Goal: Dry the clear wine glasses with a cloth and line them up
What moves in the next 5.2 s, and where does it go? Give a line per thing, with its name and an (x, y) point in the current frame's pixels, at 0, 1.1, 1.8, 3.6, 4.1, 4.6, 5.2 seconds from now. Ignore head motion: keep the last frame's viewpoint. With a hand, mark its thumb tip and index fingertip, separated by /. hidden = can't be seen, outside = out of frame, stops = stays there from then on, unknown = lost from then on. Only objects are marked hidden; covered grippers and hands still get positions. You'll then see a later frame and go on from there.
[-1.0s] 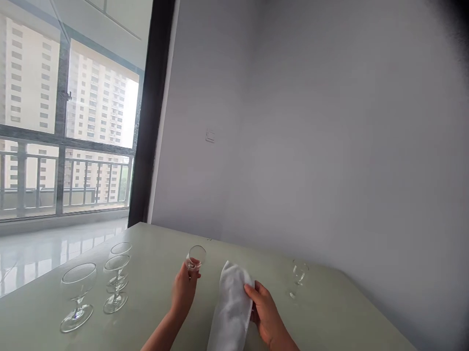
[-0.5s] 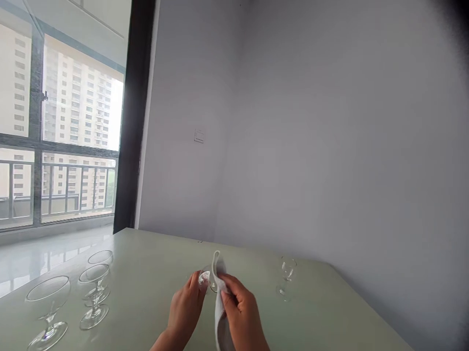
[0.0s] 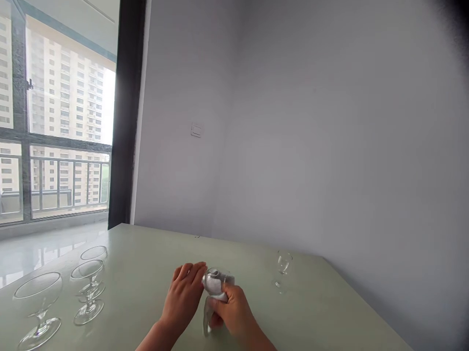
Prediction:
light grey cloth: (213, 297) (229, 307) (217, 301) (217, 267) (217, 280) (218, 294) (207, 284)
clear wine glass: (210, 282) (213, 292) (213, 273) (214, 308) (214, 294) (215, 281) (212, 266)
left hand: (199, 282)/(209, 274) (206, 299)/(212, 292) (196, 275)/(203, 270) (215, 299)/(214, 316) unknown
right hand: (210, 300)/(206, 294) (237, 325)/(239, 319) (226, 289)/(221, 289) (217, 302)/(208, 283) unknown

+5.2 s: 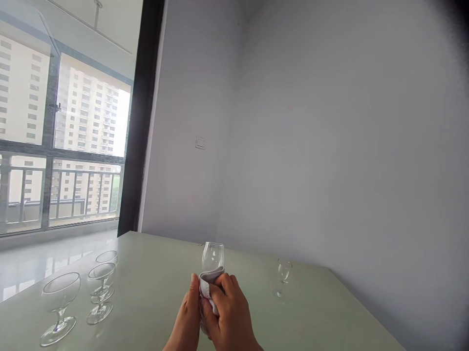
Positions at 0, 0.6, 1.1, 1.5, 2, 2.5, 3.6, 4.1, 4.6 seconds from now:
light grey cloth: (209, 289) (230, 308) (207, 322) (190, 322) (214, 343) stops
clear wine glass: (212, 268) (206, 271) (191, 268) (188, 266) (192, 265) (258, 279) (300, 284) stops
clear wine glass: (101, 292) (101, 292) (101, 292) (101, 292) (101, 292) (101, 292) (101, 292) (101, 292) (115, 285)
left hand: (200, 276)/(215, 291) (207, 279)/(212, 282) (191, 274)/(205, 271) (194, 276)/(202, 272) (198, 278)/(202, 274) (222, 307)/(225, 302) (213, 296)/(216, 296) (111, 292)/(91, 297) (130, 287)/(126, 285)
right hand: (208, 300)/(202, 294) (228, 286)/(229, 300) (208, 291)/(205, 298) (209, 296)/(206, 297) (209, 318)/(206, 302) (247, 293)/(244, 297) (311, 304)/(314, 307) unknown

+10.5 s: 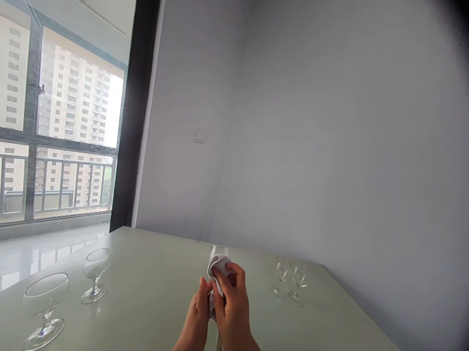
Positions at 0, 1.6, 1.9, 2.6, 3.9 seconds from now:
light grey cloth: (218, 273) (214, 306) (230, 311) (202, 306) (205, 335)
clear wine glass: (218, 268) (196, 269) (186, 274) (187, 271) (208, 290)
left hand: (208, 279)/(227, 290) (199, 277)/(207, 277) (193, 278)/(192, 276) (187, 277)/(184, 274) (209, 295)/(207, 289)
right hand: (219, 285)/(213, 270) (206, 308)/(204, 309) (230, 275)/(230, 278) (208, 306)/(193, 306) (205, 318)/(204, 320)

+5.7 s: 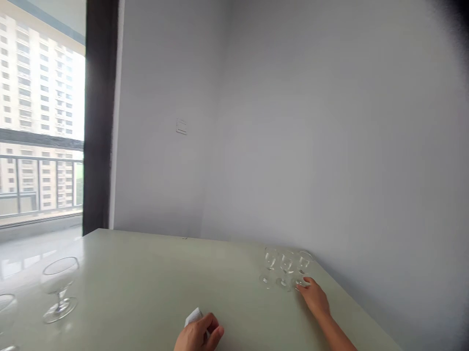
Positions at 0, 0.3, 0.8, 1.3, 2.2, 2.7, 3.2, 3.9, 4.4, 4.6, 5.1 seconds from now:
light grey cloth: (193, 318) (193, 318) (193, 318) (193, 318) (208, 321) (191, 298) (192, 318) (203, 313) (201, 313) (213, 318) (212, 312)
clear wine glass: (60, 287) (60, 287) (94, 280) (121, 274) (183, 288) (182, 295) (196, 290) (194, 300) (199, 294) (204, 305) (203, 299)
left hand: (220, 318)/(214, 332) (167, 283)/(165, 284) unknown

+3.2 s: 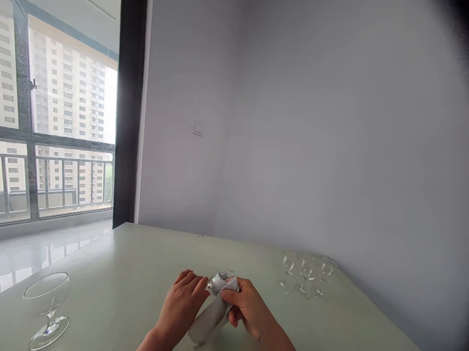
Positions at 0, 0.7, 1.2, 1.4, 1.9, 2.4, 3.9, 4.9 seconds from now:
light grey cloth: (214, 310) (226, 306) (224, 306) (235, 312) (235, 307) (263, 296) hidden (213, 293)
clear wine glass: (215, 285) (215, 294) (219, 289) (224, 300) (223, 294) (222, 304) (222, 284) (216, 274)
left hand: (203, 289)/(209, 285) (211, 303)/(212, 300) (212, 294)/(215, 288) (217, 308)/(218, 310) (213, 301)/(214, 304) (213, 317)/(215, 325) (222, 295)/(227, 306) (198, 282)/(213, 292)
right hand: (220, 296)/(219, 295) (229, 324)/(226, 322) (230, 312)/(227, 310) (242, 324)/(236, 322) (241, 320)/(229, 315) (273, 295)/(261, 296) unknown

